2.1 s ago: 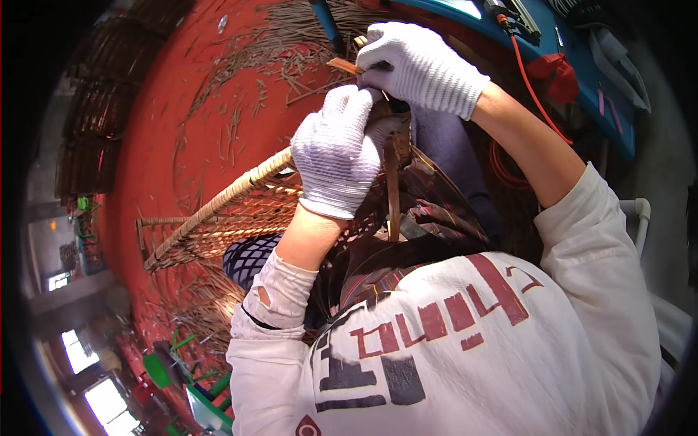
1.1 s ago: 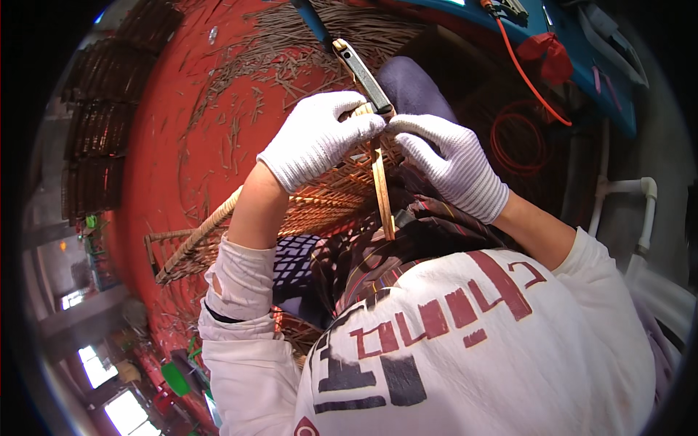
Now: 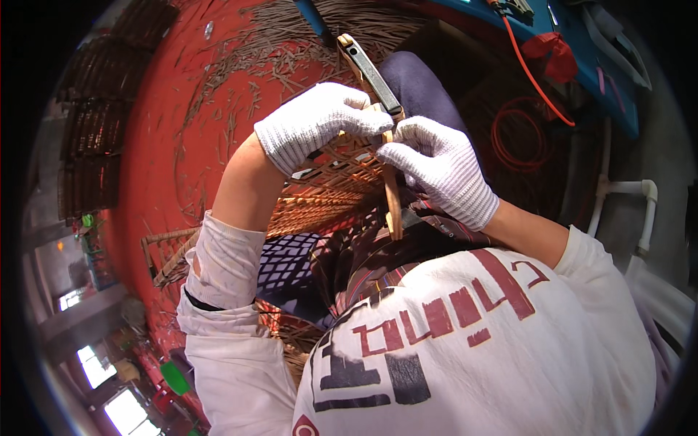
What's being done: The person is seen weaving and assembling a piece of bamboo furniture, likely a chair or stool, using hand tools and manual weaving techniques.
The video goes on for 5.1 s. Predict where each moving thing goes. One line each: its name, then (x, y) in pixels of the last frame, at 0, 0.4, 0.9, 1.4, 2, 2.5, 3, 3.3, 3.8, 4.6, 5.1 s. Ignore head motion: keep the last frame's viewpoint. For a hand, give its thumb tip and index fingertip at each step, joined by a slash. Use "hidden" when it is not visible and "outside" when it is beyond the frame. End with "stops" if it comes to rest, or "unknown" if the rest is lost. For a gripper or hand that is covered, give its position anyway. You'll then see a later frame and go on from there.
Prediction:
woven wicker furniture frame: (311, 196) (307, 205) (250, 222) (254, 219) (239, 227) (320, 191) (330, 178) (357, 165) (336, 145) (311, 146) (307, 155)
left hand: (389, 126)/(387, 131) (389, 118)/(380, 121) (384, 118)/(379, 104) (373, 120)/(371, 109) (358, 99)/(360, 98) (392, 89)/(382, 105) (390, 86)/(378, 105) (376, 90)/(370, 104) (322, 66)/(320, 80) (348, 58)/(349, 61) (349, 46)/(352, 61)
right hand: (384, 155)/(390, 153) (402, 109)/(394, 127) (410, 124)/(393, 83) (373, 82)/(375, 74) (375, 78)/(381, 81) (381, 67)/(384, 75) unknown

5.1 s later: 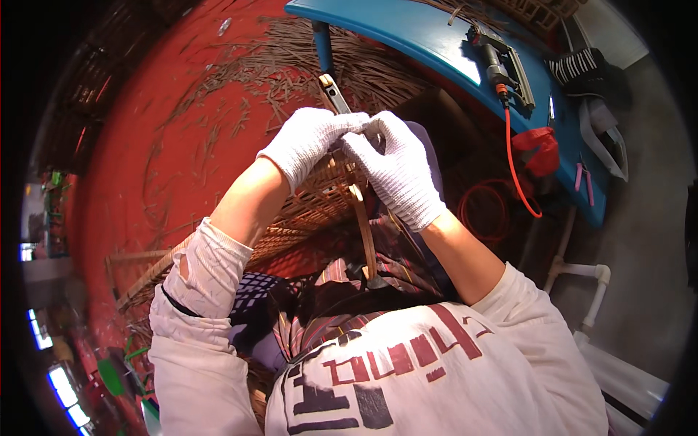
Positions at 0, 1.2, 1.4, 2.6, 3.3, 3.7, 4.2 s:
woven wicker furniture frame: (294, 218) (294, 226) (298, 222) (306, 210) (302, 218) (310, 217) (309, 216)
pneumatic nail gun: (499, 65) (499, 65) (499, 65) (494, 53) (500, 143) (454, 135) (444, 127)
left hand: (362, 119)/(359, 133) (369, 114)/(359, 131) (367, 114)/(357, 131) (359, 132)/(349, 148) (377, 114)/(365, 133) (379, 108)/(366, 125) (377, 107)/(365, 122)
right hand: (347, 142)/(362, 138) (353, 141)/(369, 140) (356, 140)/(369, 138) (491, 63)/(499, 54) (504, 187)/(501, 180) (439, 169)/(456, 173) (433, 162)/(469, 191)

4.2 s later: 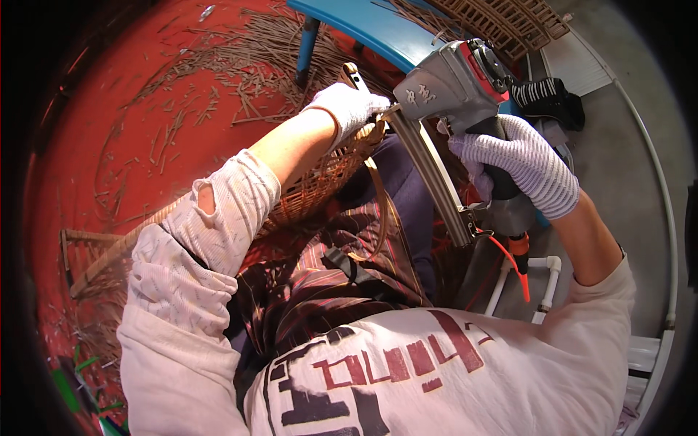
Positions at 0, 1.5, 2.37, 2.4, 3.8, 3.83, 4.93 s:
woven wicker furniture frame: (300, 196) (303, 193) (319, 182) (321, 183) (251, 186) (250, 187) (298, 191)
pneumatic nail gun: (460, 122) (490, 105) (467, 89) stops
pink-handled pliers: hidden hidden (541, 187) (541, 187) (419, 116) (418, 117) hidden
left hand: (384, 103)/(365, 115) (375, 96)/(353, 126) (357, 103)/(340, 119) (358, 103)/(340, 118) (354, 102)/(375, 99) (354, 103)/(374, 100) (327, 100)/(337, 91)
right hand: (458, 143)/(477, 168) (486, 108)/(485, 109) (517, 134)/(527, 141) (521, 142)/(532, 149) (421, 132)/(405, 98) (419, 132)/(403, 99) (526, 146)/(538, 137)

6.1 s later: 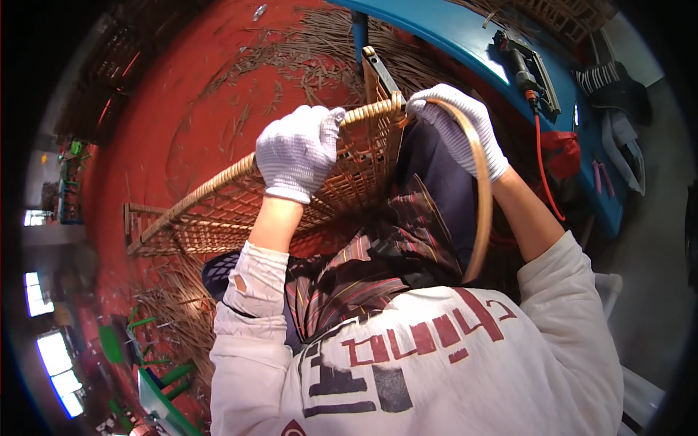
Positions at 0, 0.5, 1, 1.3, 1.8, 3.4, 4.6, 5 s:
woven wicker furniture frame: (311, 196) (295, 189) (287, 193) (268, 208) (285, 203) (179, 155) (248, 190) (240, 184)
long flat wicker strip: (481, 169) (459, 107) (404, 64) (356, 84) (367, 48) hidden (384, 178) (370, 177)
left hand: (340, 112)/(326, 123) (322, 99)/(317, 100) (266, 133)/(262, 129) (158, 237)/(152, 237) (158, 245)/(154, 236) (140, 177)/(130, 176) (277, 233)/(277, 232) (218, 208)/(216, 209)
right hand: (420, 109)/(415, 100) (402, 75)/(395, 74) (415, 83)/(405, 74) (417, 87)/(408, 76) (420, 90)/(410, 82) unknown

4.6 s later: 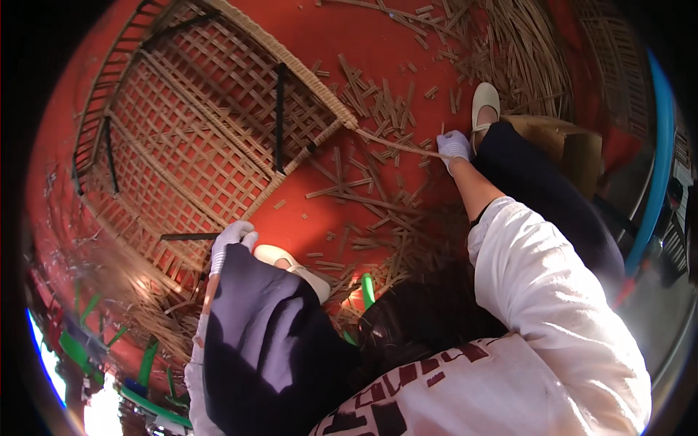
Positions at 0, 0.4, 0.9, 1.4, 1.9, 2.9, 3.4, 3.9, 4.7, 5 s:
woven wicker furniture frame: (191, 136) (179, 129) (179, 129) (179, 129) (179, 129) (179, 129) (179, 129) (179, 129) (215, 165) (218, 170)
knife with red ribbon: (617, 205) (617, 205) (617, 205) (617, 205) (617, 205) (617, 205) (613, 204) (676, 202) (339, 217) (339, 212)
long flat wicker strip: (401, 147) (423, 206) (473, 429) (489, 376) (470, 358) (465, 351) (475, 349) (280, 423) hidden hidden
left hand: (251, 235)/(248, 227) (173, 285)/(166, 274) (483, 434)/(469, 435) (490, 380)/(490, 376) (474, 358)/(471, 351) (472, 348)/(469, 342) (480, 346)/(480, 346) (252, 421)/(257, 413) (213, 247)/(213, 259) (211, 250)/(209, 258)
right hand: (439, 137)/(445, 139) (442, 149)/(452, 142) (480, 430)/(477, 413) (495, 381)/(492, 375) (587, 321)/(588, 315) (619, 266)/(621, 265) (623, 200)/(621, 202) unknown

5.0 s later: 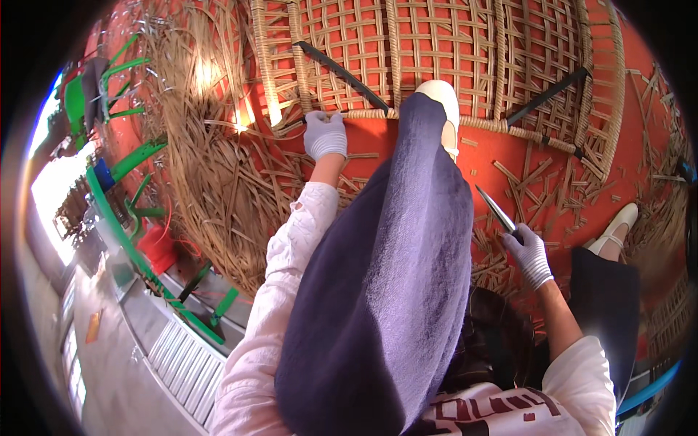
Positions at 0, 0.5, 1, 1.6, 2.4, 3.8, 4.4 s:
knife with red ribbon: (504, 218) (499, 208) (499, 203) (499, 206) (500, 207) (553, 189) (556, 174)
left hand: (338, 116)/(323, 120) (340, 118)/(333, 112) (334, 123)/(327, 113) (335, 124)/(328, 119) (342, 120)/(330, 126) (405, 75)/(412, 74) (455, 107)/(460, 108)
right hand: (505, 235)/(511, 239) (499, 227)/(505, 232) (501, 222)/(507, 227) (502, 225)/(509, 230) (501, 225)/(509, 230) (545, 203)/(546, 211) (552, 189)/(554, 192)

